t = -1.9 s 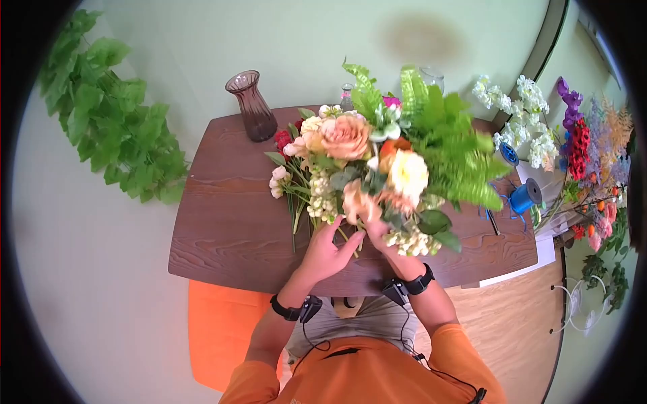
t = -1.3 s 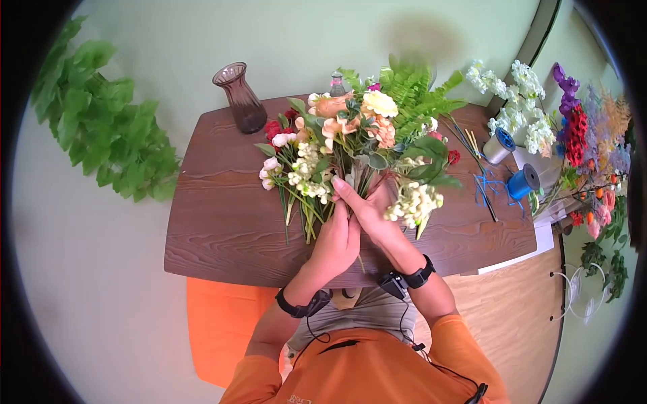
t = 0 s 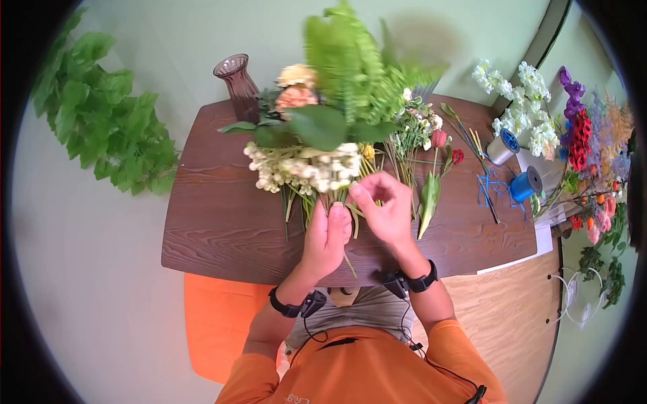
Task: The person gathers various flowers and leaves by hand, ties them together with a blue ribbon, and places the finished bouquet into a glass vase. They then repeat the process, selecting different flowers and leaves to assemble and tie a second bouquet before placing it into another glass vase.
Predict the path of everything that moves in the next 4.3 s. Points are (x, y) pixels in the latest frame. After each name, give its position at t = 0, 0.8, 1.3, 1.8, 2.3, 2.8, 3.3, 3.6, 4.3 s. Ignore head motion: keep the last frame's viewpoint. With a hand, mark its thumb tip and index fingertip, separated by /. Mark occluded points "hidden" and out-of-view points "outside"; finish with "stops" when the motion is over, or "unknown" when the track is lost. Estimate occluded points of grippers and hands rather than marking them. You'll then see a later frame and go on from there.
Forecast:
bouquet of ferns, peach roses and white berries: (329, 126) (364, 138) (370, 138) (364, 139) (339, 138) (175, 162) (169, 170) (165, 176) hidden
left hand: (338, 207)/(347, 201) (351, 228)/(362, 228) (344, 226)/(362, 236) (330, 210)/(357, 231) (326, 225)/(338, 232) (213, 240)/(229, 246) (214, 246)/(229, 251) (209, 252)/(223, 256) unknown
right hand: (354, 188)/(356, 185) (336, 176)/(337, 193) (338, 180)/(343, 199) (336, 181)/(343, 201) (319, 215)/(323, 220) (423, 201)/(439, 202) (356, 197)/(365, 186) (320, 190)/(320, 184) (316, 163)/(321, 155)

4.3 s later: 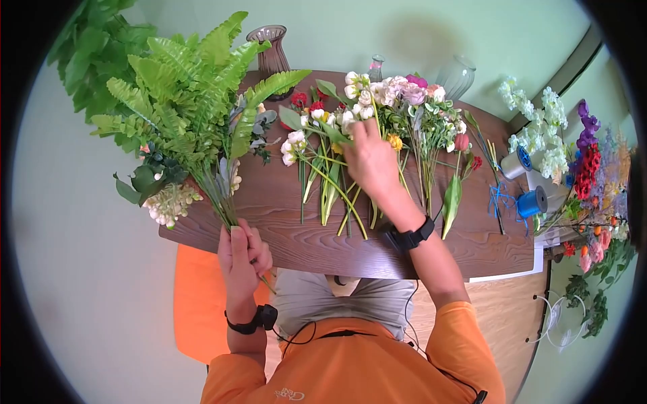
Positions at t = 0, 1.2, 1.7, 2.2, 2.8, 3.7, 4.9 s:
bouquet of ferns, peach roses and white berries: hidden hidden (202, 135) (334, 106) (331, 107) (334, 115) (256, 123)
pale pink peony sprig: (306, 159) (303, 156) (334, 101) (381, 113) (382, 115) (367, 122) (253, 108)
right hand: (348, 147)/(354, 140) (330, 170)/(331, 165) (337, 135)/(340, 137) (352, 152)/(344, 154) (350, 158)/(352, 160) (356, 166)/(360, 171) (367, 174)/(372, 164)

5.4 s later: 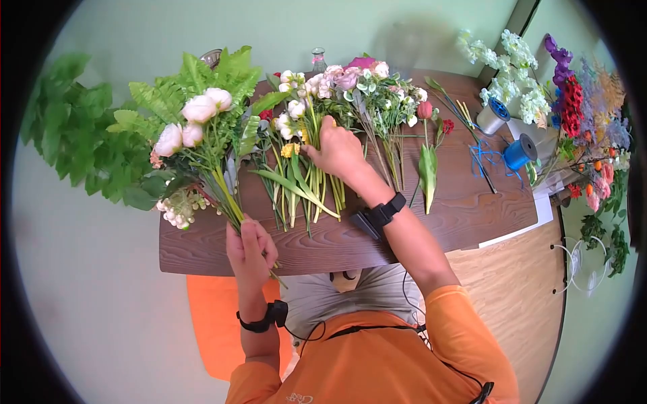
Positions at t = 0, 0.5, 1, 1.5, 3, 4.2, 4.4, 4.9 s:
bouquet of ferns, peach roses and white berries: (200, 151) (191, 161) (186, 165) (191, 160) (196, 166) (199, 164) (192, 168) (183, 170)
pale pink peony sprig: (200, 139) (191, 149) (182, 157) (192, 153) (198, 159) (201, 158) (193, 160) (181, 165)
bunch of white and yellow flowers: (306, 121) (320, 84) (273, 149) (276, 160) stops
yellow sunflower: hidden (310, 127) (310, 127) (310, 127) (310, 127) (284, 135) (273, 65) (305, 80)
left hand: (242, 220)/(253, 229) (236, 227)/(248, 234) (230, 232)/(243, 236) (237, 230)/(249, 235) (240, 234)/(250, 237) (241, 235)/(249, 241) (235, 236)/(246, 242) (230, 238)/(241, 244)
right hand: (308, 147)/(331, 129) (340, 103)/(344, 84) (294, 147)/(300, 131) (326, 150)/(342, 153) (369, 138)/(370, 136) (361, 127)/(360, 122) (360, 111)/(348, 101) (318, 107)/(320, 107)

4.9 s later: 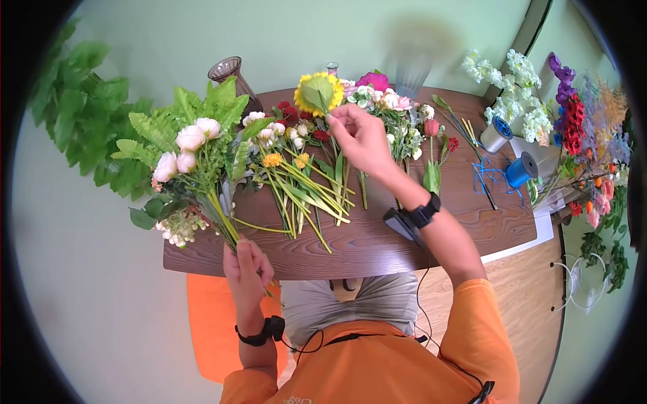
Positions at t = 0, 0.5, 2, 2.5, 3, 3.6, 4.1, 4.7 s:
bouquet of ferns, peach roses and white berries: (197, 172) (204, 169) (418, 135) (436, 131) (413, 129) (315, 130) (310, 135) (310, 139)
pale pink peony sprig: (196, 167) (204, 163) (464, 138) (478, 137) (459, 129) (336, 122) (338, 127) (342, 135)
yellow sunflower: (319, 94) (295, 113) (295, 113) (295, 113) (295, 113) hidden hidden hidden
left hand: (239, 241)/(249, 247) (244, 240)/(255, 245) (399, 218)/(390, 198) (342, 199)/(334, 180) (344, 193)/(345, 179) (321, 205)/(314, 185) (339, 215)/(337, 195) (341, 211)/(333, 190)
right hand: (331, 121)/(332, 121) (323, 158)/(330, 153) (403, 170)/(392, 180) (421, 164)/(417, 172) (394, 172)/(395, 169) (310, 168)/(318, 157) (311, 174)/(317, 163) (342, 158)/(345, 163)

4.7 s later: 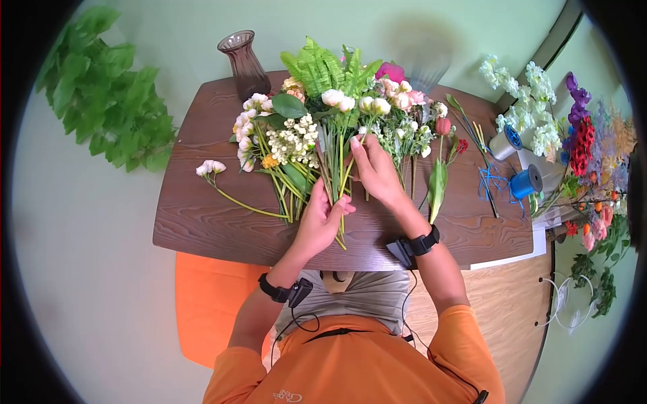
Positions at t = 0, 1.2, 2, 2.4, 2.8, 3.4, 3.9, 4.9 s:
pale pink peony sprig: (354, 121) (360, 137) (358, 151) stops
piece of blue ribbon: (488, 177) (488, 177) (488, 177) (488, 177) (494, 180) (500, 178) (535, 168) (399, 230)
left hand: (344, 200)/(338, 177) (348, 201)/(333, 168) (347, 204)/(323, 170) (300, 230)/(295, 218) (302, 227)/(301, 225) (304, 231)/(304, 231) (305, 232)/(305, 232) (374, 251)/(379, 247)
right hand: (353, 144)/(354, 150) (338, 158)/(352, 157) (368, 177)/(373, 184) (502, 197)/(502, 195) (501, 193)/(504, 194) (512, 184)/(512, 182) (544, 170)/(546, 161) (410, 214)/(406, 201)

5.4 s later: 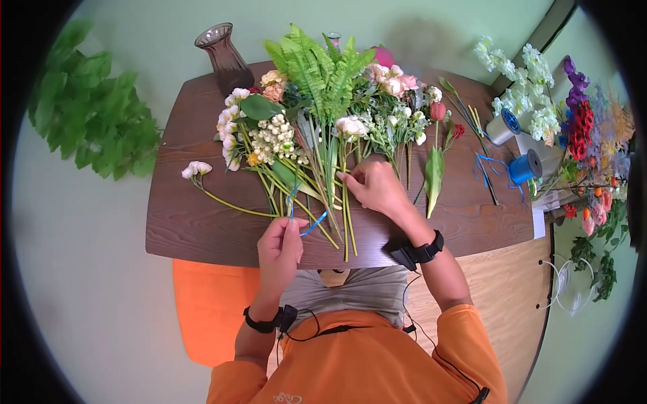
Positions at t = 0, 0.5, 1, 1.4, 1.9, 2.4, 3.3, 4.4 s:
pale pink peony sprig: (348, 141) (382, 123) (299, 90) (311, 89) (305, 83) (300, 96) (300, 101) (300, 101)
piece of blue ribbon: (300, 217) (297, 187) (301, 182) (307, 178) (307, 176) (306, 177) (246, 190) hidden
left hand: (293, 222)/(304, 223) (297, 196)/(310, 196) (299, 188)/(312, 188) (304, 179)/(318, 179) (306, 180)/(318, 180) (306, 182)/(317, 181) (256, 202)/(267, 197) (333, 212)/(334, 211)
right hand: (345, 175)/(357, 182) (363, 162)/(373, 172) (307, 131)/(321, 136) (314, 128)/(326, 136) (311, 124)/(322, 125) (315, 136)/(326, 130) (350, 152)/(362, 157) (341, 211)/(341, 206)

